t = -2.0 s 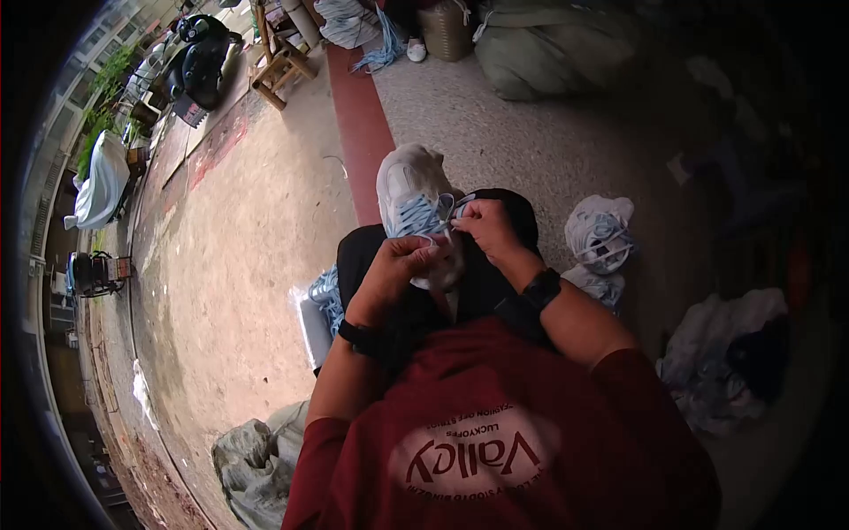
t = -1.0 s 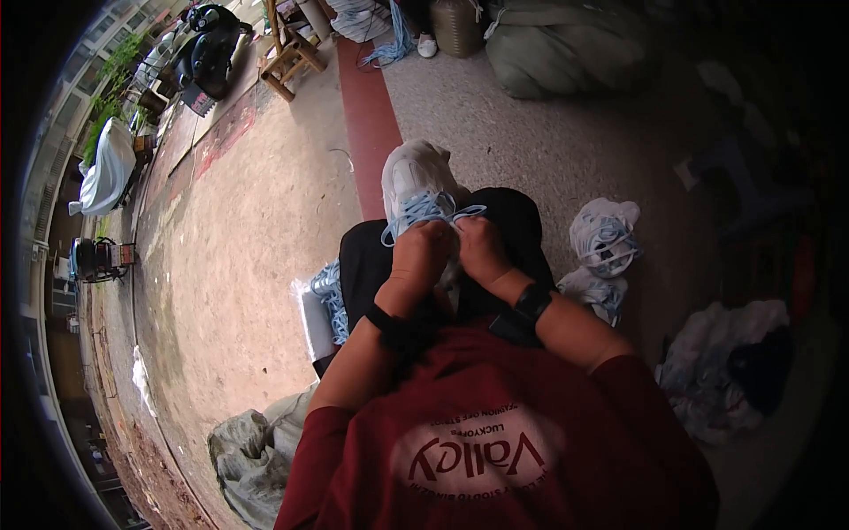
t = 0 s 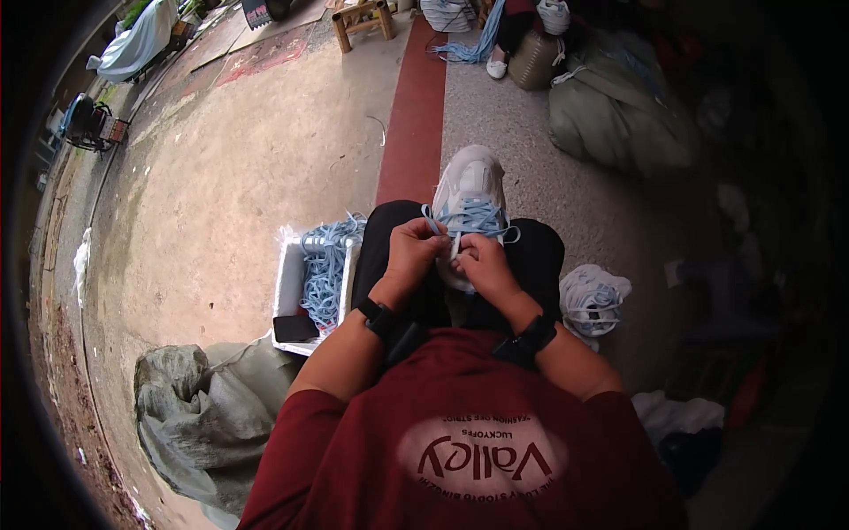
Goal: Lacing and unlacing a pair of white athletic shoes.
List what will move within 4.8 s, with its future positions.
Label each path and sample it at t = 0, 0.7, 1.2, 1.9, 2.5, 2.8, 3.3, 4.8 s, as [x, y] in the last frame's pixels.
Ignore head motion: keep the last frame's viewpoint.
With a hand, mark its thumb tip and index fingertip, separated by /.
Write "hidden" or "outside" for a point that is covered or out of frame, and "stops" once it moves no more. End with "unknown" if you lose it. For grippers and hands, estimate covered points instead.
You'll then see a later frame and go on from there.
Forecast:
white shoe upper with blue stripes: [470, 209] [472, 207] [470, 211] [529, 190] [547, 182] [487, 191] [476, 196] hidden
white shoe uppers with blue stripes, nested: hidden hidden hidden [465, 204] [395, 179] [338, 219] [348, 191] [465, 206]
light blue shoelace: [471, 220] [476, 219] [474, 219] [556, 164] [582, 167] [509, 170] [487, 182] hidden
left hand: [447, 237]/[446, 232] [452, 247]/[447, 240] [431, 239]/[427, 230] [464, 270]/[466, 265] [368, 210]/[362, 190] [250, 222]/[268, 216] [277, 220]/[293, 218] [500, 287]/[495, 276]
right hand: [460, 255]/[453, 250] [460, 252]/[458, 252] [470, 286]/[468, 274] [519, 231]/[527, 221] [534, 211]/[545, 202] [478, 216]/[488, 204] [460, 234]/[465, 215] [495, 225]/[499, 204]

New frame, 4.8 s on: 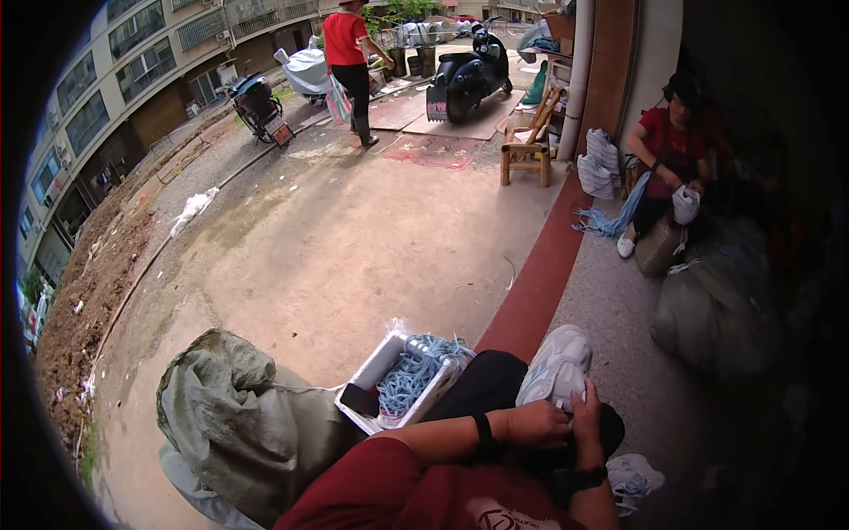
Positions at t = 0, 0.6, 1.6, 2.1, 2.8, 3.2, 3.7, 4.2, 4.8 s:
white shoe uppers with blue stripes, nested: [556, 371] [558, 378] [561, 388] [561, 388] [561, 388] [564, 376] [568, 380] [568, 380] [552, 387]
light blue shoelace: hidden hidden hidden hidden [413, 367] [500, 385] [501, 387] [530, 403] [547, 369]
left hand: [553, 445]/[554, 435] [550, 389]/[553, 364] [424, 374]/[425, 367] [429, 372]/[428, 368] [414, 363]/[411, 366] [498, 394]/[493, 394] [443, 352]/[439, 357] [542, 406]/[544, 404] [543, 371]/[542, 369]
right hand: [573, 394]/[583, 378] [559, 398]/[583, 380] [611, 423]/[625, 415] [613, 425]/[624, 416] [609, 419]/[623, 410] [541, 399]/[558, 365] [548, 419]/[546, 424] [537, 409]/[538, 414] [564, 380]/[572, 383]

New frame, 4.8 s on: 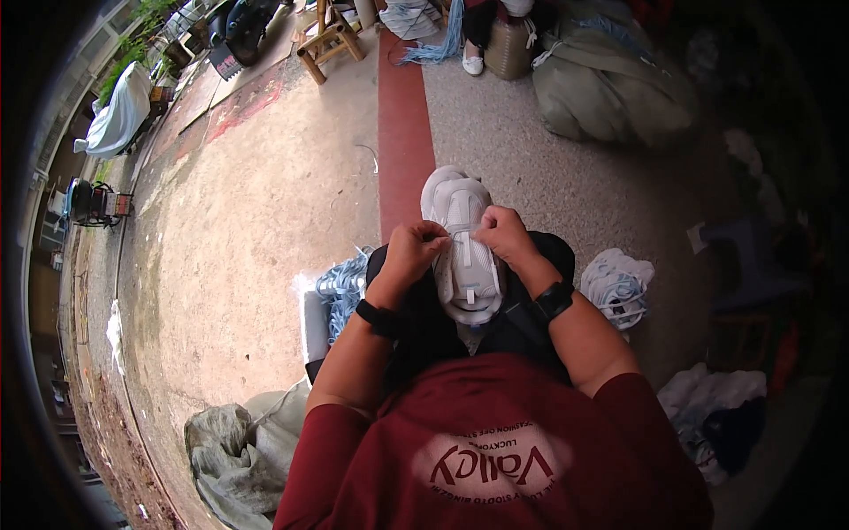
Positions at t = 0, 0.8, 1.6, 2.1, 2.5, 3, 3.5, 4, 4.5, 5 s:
light blue shoelace: [448, 237] [388, 281] [382, 282] [386, 276] [387, 276] [388, 273] [392, 268] [391, 272] [465, 234] [459, 234]
left hand: [444, 241]/[443, 239] [456, 240]/[455, 237] [450, 238]/[451, 238] [460, 237]/[460, 237] [458, 239]/[455, 234] [454, 235]/[451, 234] [463, 235]/[459, 233] [459, 238]/[458, 237] [432, 247]/[433, 237] [353, 236]/[353, 235]
right hand: [475, 236]/[486, 233] [472, 237]/[485, 234] [474, 240]/[484, 234] [476, 241]/[482, 231] [477, 242]/[478, 230] [478, 242]/[478, 229] [480, 241]/[479, 227] [479, 244]/[475, 233] [506, 230]/[502, 220] [541, 220]/[541, 221]

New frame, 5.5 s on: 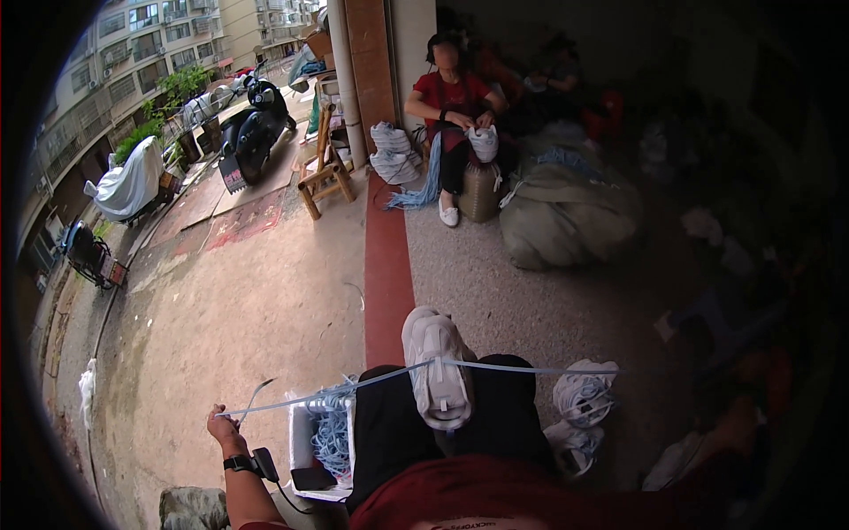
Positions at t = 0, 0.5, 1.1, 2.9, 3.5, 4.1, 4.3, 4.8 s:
light blue shoelace: [436, 362] [435, 371] [435, 363] [415, 373] [427, 359] [447, 355] [446, 358] [422, 373]
left hand: [214, 403]/[222, 405] [186, 476]/[190, 473] [412, 388]/[416, 391] [439, 388]/[443, 380] [446, 375]/[439, 371] [445, 366]/[440, 366] [442, 375]/[437, 375] [424, 404]/[429, 414]
right hand: [745, 352]/[750, 352] [607, 353]/[608, 362] [469, 356]/[471, 355] [447, 366]/[457, 356] [458, 361]/[456, 361] [460, 364]/[455, 364] [458, 364]/[453, 363] [444, 403]/[448, 404]

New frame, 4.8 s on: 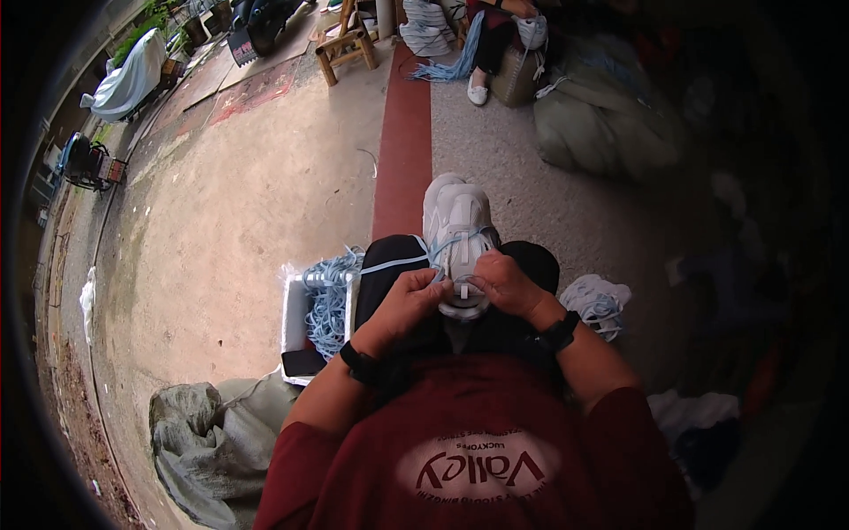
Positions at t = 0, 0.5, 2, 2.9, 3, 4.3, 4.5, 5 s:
light blue shoelace: [450, 244] [444, 249] [447, 224] [455, 226] [455, 225] [452, 255] [442, 285] [505, 313]
left hand: [450, 281]/[452, 294] [445, 281]/[447, 284] [444, 222]/[438, 224] [445, 230]/[439, 230] [445, 230]/[439, 228] [443, 242]/[444, 237] [438, 240]/[437, 233] [497, 340]/[502, 329]
right hand: [468, 284]/[472, 286] [444, 264]/[436, 271] [464, 241]/[461, 230] [460, 229]/[457, 231] [460, 227]/[458, 231] [449, 276]/[454, 277] [441, 392]/[464, 392] [537, 284]/[530, 311]

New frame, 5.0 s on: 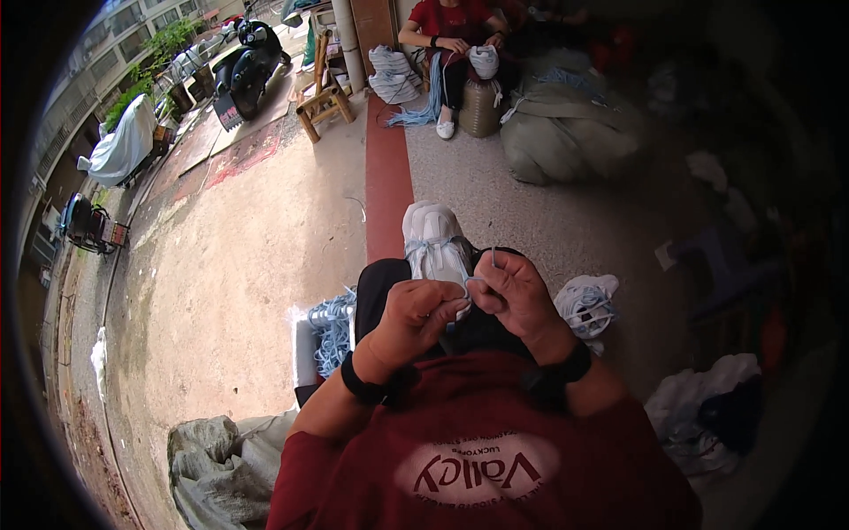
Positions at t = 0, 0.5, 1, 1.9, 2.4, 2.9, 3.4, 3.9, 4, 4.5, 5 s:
light blue shoelace: [466, 289] [490, 277] [483, 270] [535, 295] [471, 311] [453, 288] stops
left hand: [464, 314]/[464, 302] [485, 290]/[481, 296] [477, 296]/[475, 292] [483, 298]/[478, 296] [493, 329]/[481, 338] stops
right hand: [487, 260]/[488, 285] [501, 270]/[460, 265] [489, 271]/[454, 282] unknown

